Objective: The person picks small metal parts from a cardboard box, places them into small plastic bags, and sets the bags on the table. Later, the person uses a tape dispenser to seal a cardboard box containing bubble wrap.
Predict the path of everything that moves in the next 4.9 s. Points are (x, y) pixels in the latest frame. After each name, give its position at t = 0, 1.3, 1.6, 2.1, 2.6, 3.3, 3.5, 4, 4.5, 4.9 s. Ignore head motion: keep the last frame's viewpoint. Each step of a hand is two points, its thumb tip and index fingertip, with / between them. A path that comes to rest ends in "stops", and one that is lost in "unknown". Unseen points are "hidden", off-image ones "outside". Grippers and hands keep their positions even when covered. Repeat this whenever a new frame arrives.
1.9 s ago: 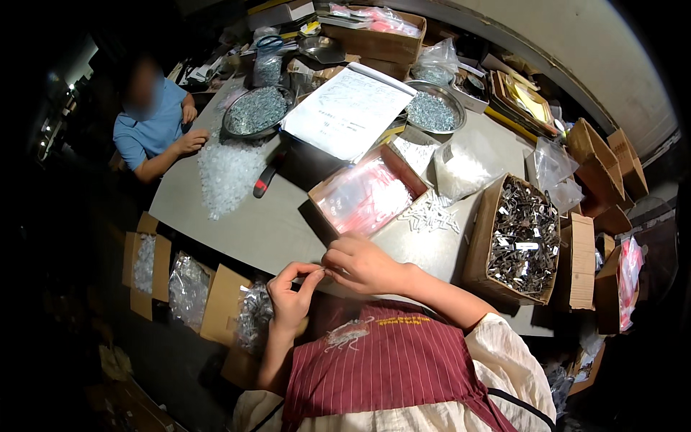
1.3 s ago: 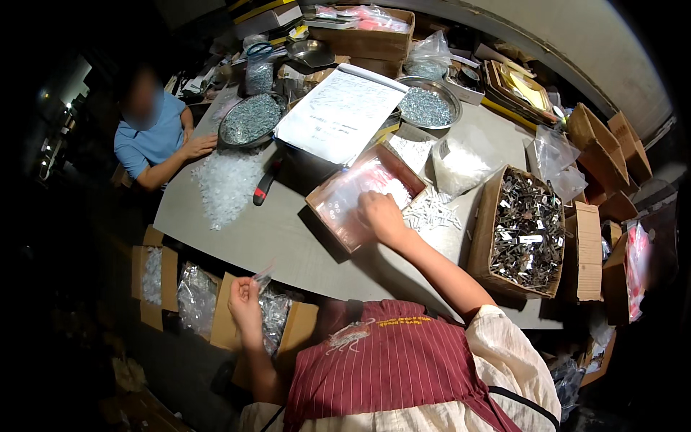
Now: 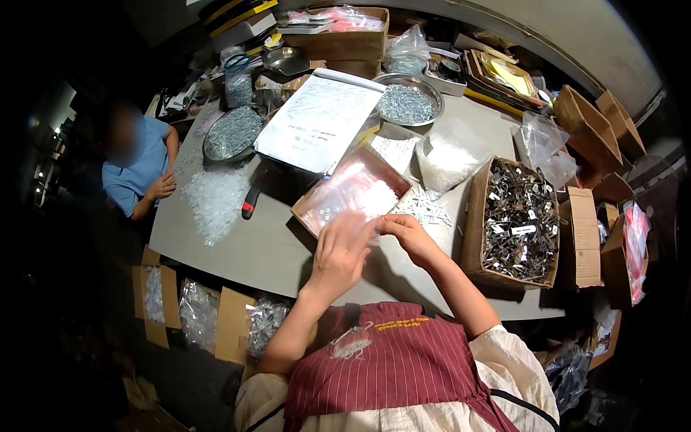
small clear zip bag: (373, 232) (380, 277) (383, 276) (381, 272) (370, 266) (382, 278) (385, 274) (419, 280) stops
white plastic wall plugs: hidden hidden hidden hidden hidden (422, 234) (418, 248) hidden hidden hidden
left hand: (362, 249)/(372, 222) (374, 263)/(373, 259) (381, 266)/(377, 260) (392, 276)/(378, 266) (370, 270)/(367, 257) (391, 282)/(386, 267) (396, 277)/(390, 264) (421, 285)/(424, 271) (434, 284)/(428, 273) (431, 285)/(424, 277)
right hand: (379, 226)/(369, 230) (387, 280)/(383, 271) (388, 276)/(386, 270) (408, 280)/(391, 265) (399, 262)/(387, 247) (420, 240)/(425, 237) (417, 258)/(418, 249) (436, 296)/(423, 280) (465, 279)/(457, 266) (482, 258)/(481, 243)

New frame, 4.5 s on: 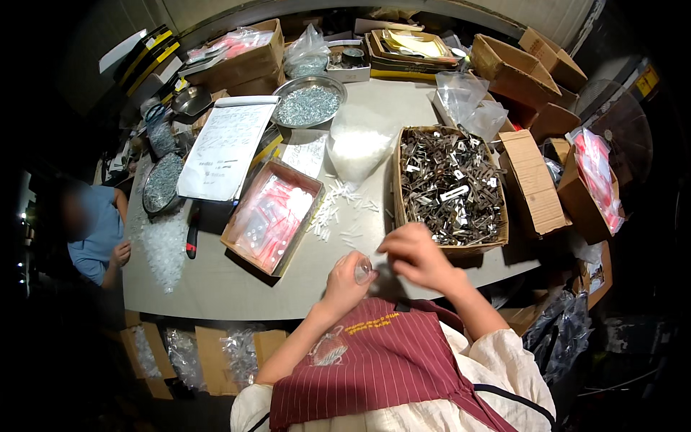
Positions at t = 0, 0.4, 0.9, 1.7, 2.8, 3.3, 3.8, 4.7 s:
small clear zip bag: (363, 270) (359, 270) (357, 270) (357, 273) (355, 274) (371, 255) (408, 243) (410, 226)
small dark metal brackets: hidden hidden hidden hidden (461, 227) (445, 238) (439, 244) (465, 236)
left hand: (374, 274)/(364, 265) (372, 275)/(362, 270) (370, 271)/(360, 266) (370, 275)/(360, 271) (368, 272)/(359, 266) (382, 253)/(378, 244) (420, 242)/(420, 231) (419, 224)/(416, 219)
right hand: (398, 262)/(384, 251) (420, 233)/(414, 219) (476, 206)/(478, 203) (459, 229)/(461, 223) (456, 236)/(464, 230) (429, 245)/(438, 237) (432, 251)/(438, 244) (454, 234)/(459, 235)

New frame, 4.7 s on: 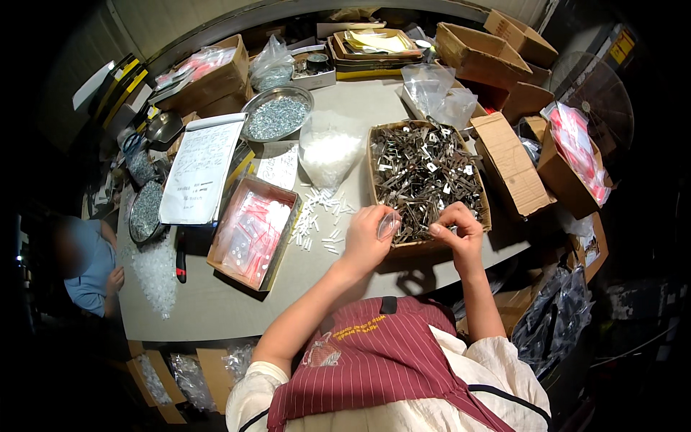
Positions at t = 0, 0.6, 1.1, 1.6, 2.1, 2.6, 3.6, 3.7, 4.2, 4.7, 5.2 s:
small clear zip bag: (388, 226) (391, 247) (383, 250) (375, 254) (362, 257) (356, 268) (296, 308) (290, 310) (226, 364) hidden hidden
small clear zip bag: hidden hidden hidden hidden hidden hidden hidden hidden hidden (259, 224) (266, 244)
small dark metal brackets: (445, 229) (396, 235) (384, 247) (378, 254) (369, 257) (357, 272) hidden hidden hidden hidden hidden
left hand: (397, 222)/(394, 218) (403, 252)/(397, 233) (399, 259)/(391, 238) (390, 255)/(380, 244) (376, 250)/(368, 240) (370, 267)/(369, 250) (282, 283)/(283, 282) (275, 285)/(277, 284) (209, 354)/(214, 353) (220, 336)/(213, 331) (256, 258)/(253, 243)
right hand: (433, 229)/(438, 229) (400, 257)/(401, 247) (393, 276)/(387, 263) (392, 247)/(395, 239) (396, 261)/(392, 250) (376, 266)/(373, 256) (303, 287)/(301, 282) (299, 289)/(297, 284) (263, 243)/(265, 222) (267, 220)/(263, 216) (279, 227)/(276, 235)

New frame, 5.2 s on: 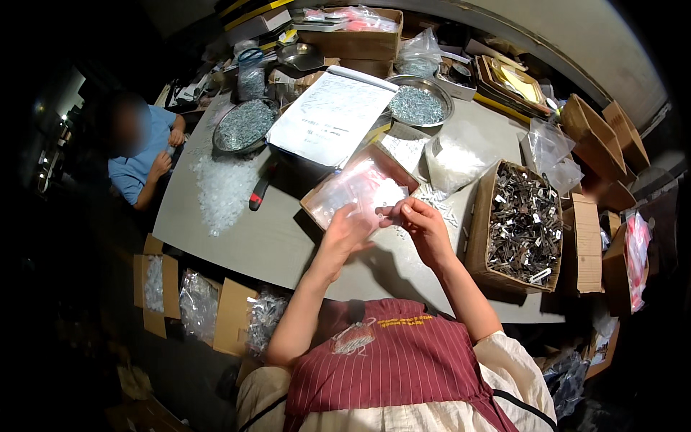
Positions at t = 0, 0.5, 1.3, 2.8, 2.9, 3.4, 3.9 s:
small clear zip bag: (382, 215) (386, 239) (399, 272) (399, 271) (405, 274) (431, 280) (425, 272)
left hand: (364, 223)/(361, 208) (365, 219)/(367, 218) (407, 274)/(395, 261) (406, 276)/(409, 262) (409, 277)/(414, 262) (428, 274)/(438, 262) (436, 275)/(432, 263)
right hand: (404, 206)/(395, 212) (403, 245)/(399, 239) (425, 283)/(411, 263) (425, 270)/(427, 262) (424, 274)/(424, 264) (442, 304)/(428, 282) (506, 239)/(511, 239)

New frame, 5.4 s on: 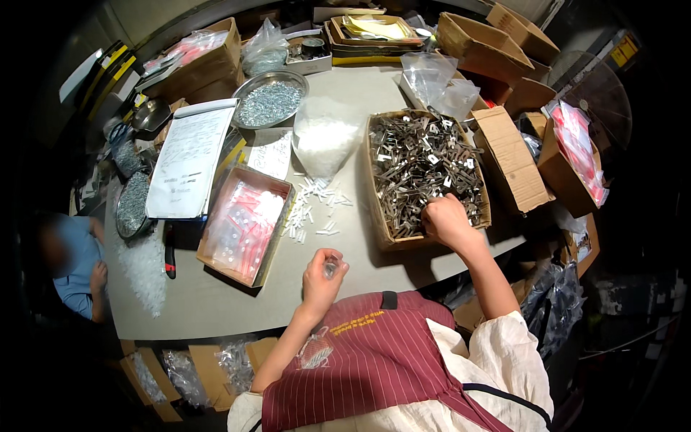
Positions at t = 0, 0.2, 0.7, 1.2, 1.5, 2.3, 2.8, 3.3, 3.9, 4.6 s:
small clear zip bag: (330, 268) (328, 265) (336, 248) (318, 255) (346, 253) (342, 249) (316, 271) (297, 277) (269, 308) (224, 356)
small dark metal brackets: hidden hidden hidden hidden (412, 200) (337, 249) (320, 285) (297, 282) hidden hidden
left hand: (345, 265)/(337, 257) (342, 263)/(332, 253) (345, 247)/(335, 239) (332, 252)/(321, 242) (359, 254)/(349, 241) (360, 258)/(361, 236) (311, 258)/(333, 251) (271, 267)/(280, 260) (256, 296)/(251, 295) (205, 350)/(207, 350)
right hand: (430, 223)/(431, 222) (423, 219)/(430, 220) (431, 202)/(426, 193) (470, 155)/(466, 151) (410, 190)/(408, 192) (355, 262)/(341, 246) (331, 235)/(328, 233) (304, 263)/(303, 252) (265, 300)/(268, 287) (254, 240)/(261, 232)

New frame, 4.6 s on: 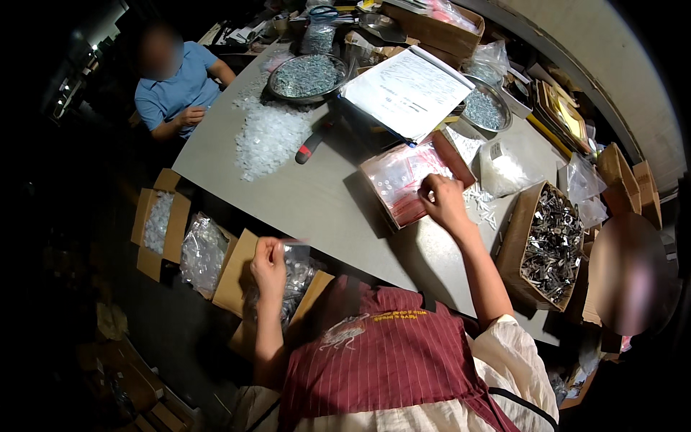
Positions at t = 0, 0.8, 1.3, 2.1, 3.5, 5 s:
small clear zip bag: hidden (429, 231) (447, 271) (426, 264) (460, 266) (484, 265)
small dark metal brackets: hidden hidden hidden hidden (544, 254) (501, 268)
left hand: (280, 245)/(280, 247) (412, 238)/(429, 225) (450, 263)/(442, 261) (430, 268)/(431, 257) (465, 273)/(465, 266) (489, 269)/(489, 259)
right hand: (419, 195)/(428, 194) (436, 223)/(431, 227) (444, 281)/(446, 266) (471, 247)/(470, 233) (542, 255)/(544, 249) (520, 280)/(520, 268)

